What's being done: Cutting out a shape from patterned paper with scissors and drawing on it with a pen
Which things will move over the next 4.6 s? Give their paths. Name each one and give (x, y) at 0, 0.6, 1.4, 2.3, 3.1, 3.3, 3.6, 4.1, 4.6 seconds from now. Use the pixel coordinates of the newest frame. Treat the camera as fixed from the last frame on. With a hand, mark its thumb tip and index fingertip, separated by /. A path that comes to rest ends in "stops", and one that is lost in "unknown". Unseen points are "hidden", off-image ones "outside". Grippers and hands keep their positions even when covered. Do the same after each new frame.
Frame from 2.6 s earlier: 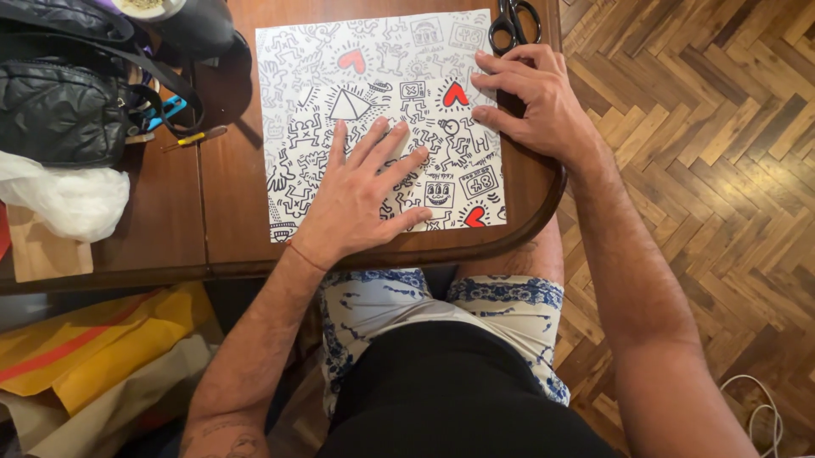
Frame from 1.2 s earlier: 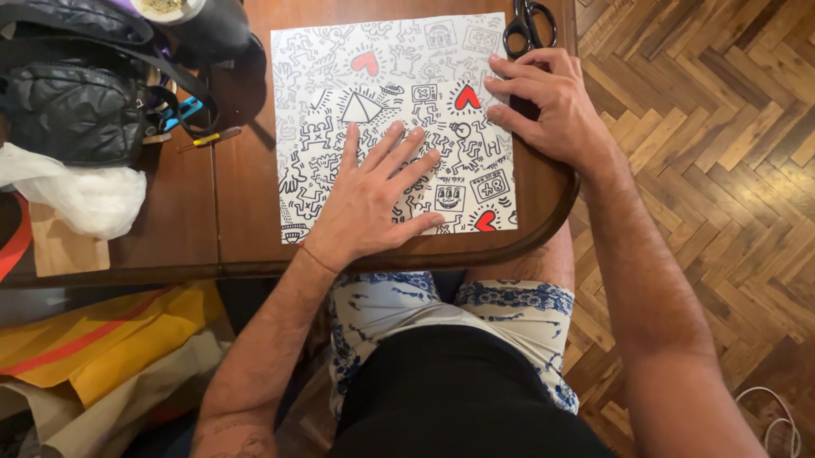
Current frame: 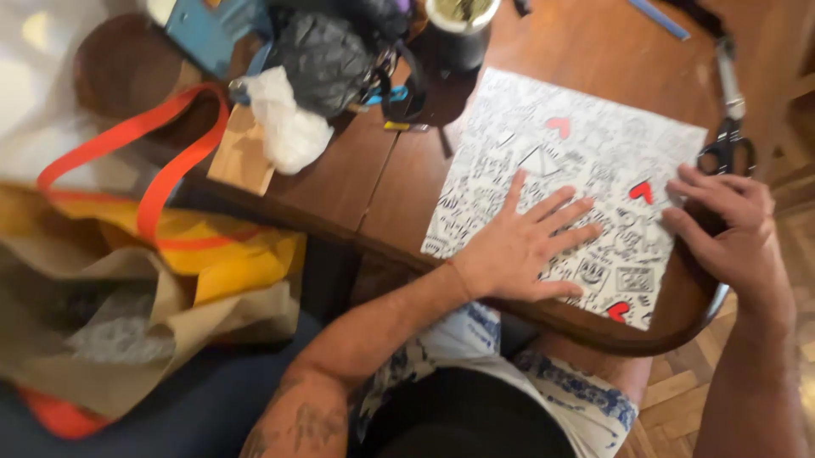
blue pencil: (657, 18) outside (595, 92) (575, 110) (470, 162) (469, 164) (474, 161) (476, 163) (488, 156)
left hand: (582, 291)/(602, 224) (580, 276)/(598, 208) (568, 255)/(568, 197) (516, 271)/(481, 192) (507, 255)/(469, 201) (505, 254)/(468, 200) (503, 253)/(474, 202) (504, 255)/(478, 201) (513, 269)/(488, 191)
right hand: (672, 208)/(677, 180) (666, 20)/(677, 33) (567, 121)/(573, 113) (561, 120)/(561, 118) (447, 182)/(450, 178) (447, 184)/(450, 180) (451, 180)/(455, 179) (454, 179)/(457, 180) (472, 170)/(472, 173)

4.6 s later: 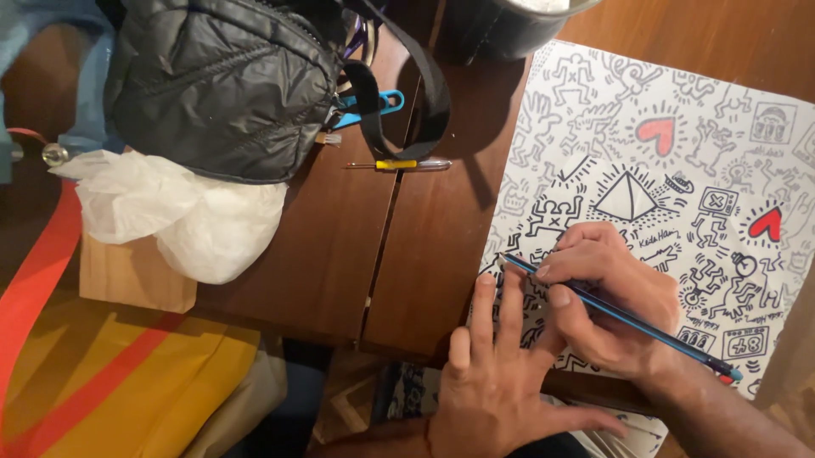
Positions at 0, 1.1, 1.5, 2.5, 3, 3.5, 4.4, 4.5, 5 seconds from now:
white doodle-patterned sheet with red hearts: (649, 225) (649, 225) (649, 225) (649, 225) (649, 225) (649, 225) (647, 239) (637, 241) (647, 234)
blue pencil: (618, 316) (615, 310) (595, 320) (619, 296) (635, 274) (651, 249) (725, 288) (715, 287) (735, 274)
left hand: (627, 431)/(563, 287) (623, 414)/(566, 286) (619, 414)/(559, 289) (623, 414)/(559, 293) (626, 416)/(567, 289) (623, 415)/(569, 290) (633, 452)/(581, 312) outside/(588, 331) outside/(671, 403)
right hand: (556, 291)/(546, 278) (550, 282)/(549, 283) (555, 309)/(554, 303) (579, 286)/(576, 273) (598, 267)/(596, 252) (620, 238)/(617, 231) (688, 280)/(693, 251) (667, 290)/(682, 262) (696, 297)/(694, 276)

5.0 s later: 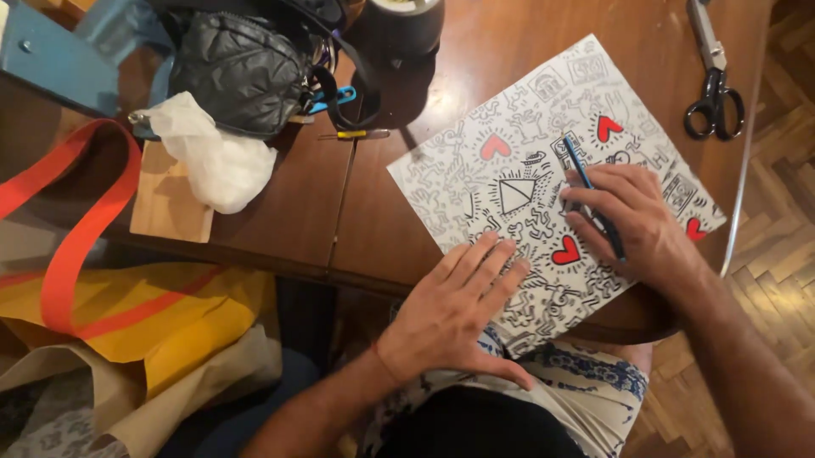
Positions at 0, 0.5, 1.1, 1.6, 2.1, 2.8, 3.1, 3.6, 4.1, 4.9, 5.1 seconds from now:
blue pencil: (593, 197) (620, 192) (533, 238) (532, 233) (532, 236) (551, 229) (542, 229) (568, 219) (594, 204) (660, 162) (665, 161)
left hand: (531, 391)/(524, 261) (485, 359)/(515, 251) (487, 349)/(508, 253) (493, 344)/(510, 252) (494, 344)/(515, 246) (498, 349)/(509, 262) (500, 348)/(511, 261) (502, 345)/(524, 249) stops
right hand: (570, 219)/(565, 196) (622, 211)/(606, 178) (506, 236)/(512, 225) (505, 231)/(510, 223) (508, 231)/(511, 222) (528, 222)/(531, 211) (519, 232)/(521, 219) (545, 213)/(546, 202) (571, 192)/(577, 183) (635, 148)/(641, 141) (651, 142)/(653, 138)

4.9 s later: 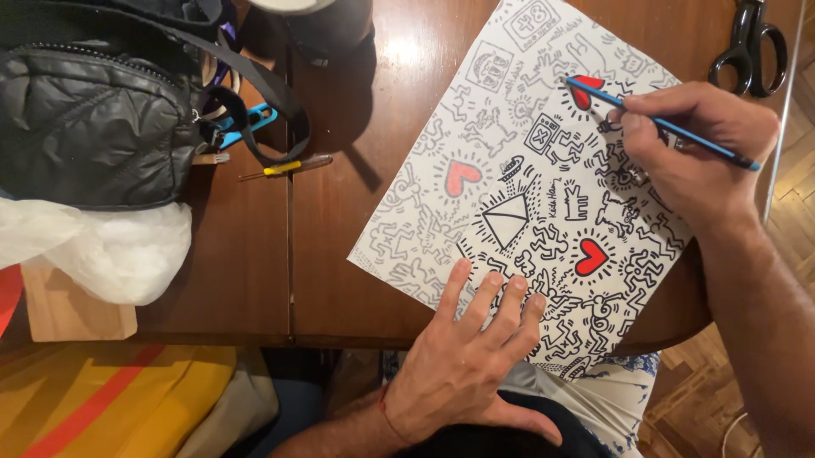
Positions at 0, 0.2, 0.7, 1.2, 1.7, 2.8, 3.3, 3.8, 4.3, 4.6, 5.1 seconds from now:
white doodle-patterned sheet with red hearts: (551, 186) (551, 186) (535, 231) (549, 232) (550, 215) (556, 210) stops
blue pencil: (662, 123) (669, 120) (622, 192) (612, 177) (687, 132) (569, 210) (592, 185) (612, 152) (605, 163) (609, 151) (628, 130)
left hand: (562, 449)/(538, 303) (564, 449)/(539, 304) outside/(578, 345) (544, 400)/(515, 224) (543, 385)/(511, 210) (550, 375)/(509, 212) (552, 371)/(520, 204) (552, 373)/(522, 207) (556, 365)/(524, 207) stops
right hand: (624, 112)/(629, 101) (642, 99)/(644, 94) (557, 241)/(578, 189) (574, 242)/(569, 184) (689, 147)/(658, 110) (533, 200)/(532, 191) (552, 175)/(554, 163) (574, 137)/(574, 127) (562, 154)/(558, 148) (568, 142)/(563, 139) (583, 116)/(580, 110)

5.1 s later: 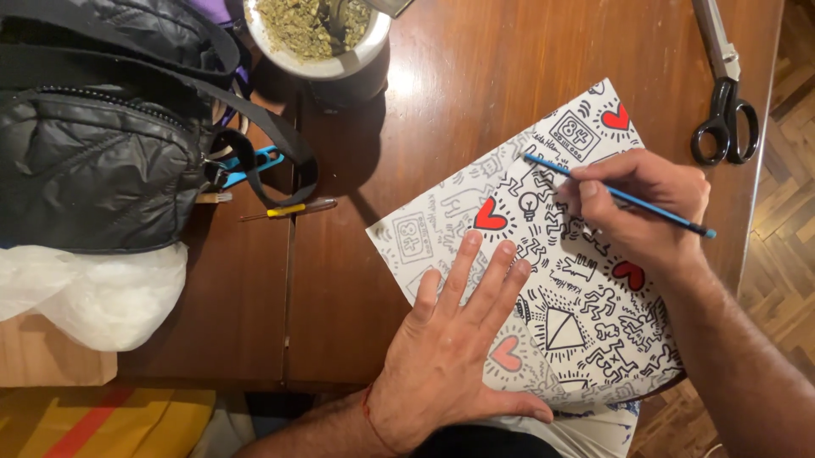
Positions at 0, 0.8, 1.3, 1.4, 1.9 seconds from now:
white doodle-patterned sheet with red hearts: (550, 261) (550, 261) (548, 270) (547, 281) (520, 240)
blue pencil: (619, 195) (635, 171) (695, 235) (812, 266) outside
left hand: (554, 420)/(526, 262) (555, 418)/(526, 263) (523, 397)/(523, 274) (494, 396)/(520, 279) (473, 242)/(493, 232)
right hand: (578, 178)/(575, 172) (602, 147)/(598, 150) (677, 229)/(655, 206) (783, 257)/(784, 237) outside

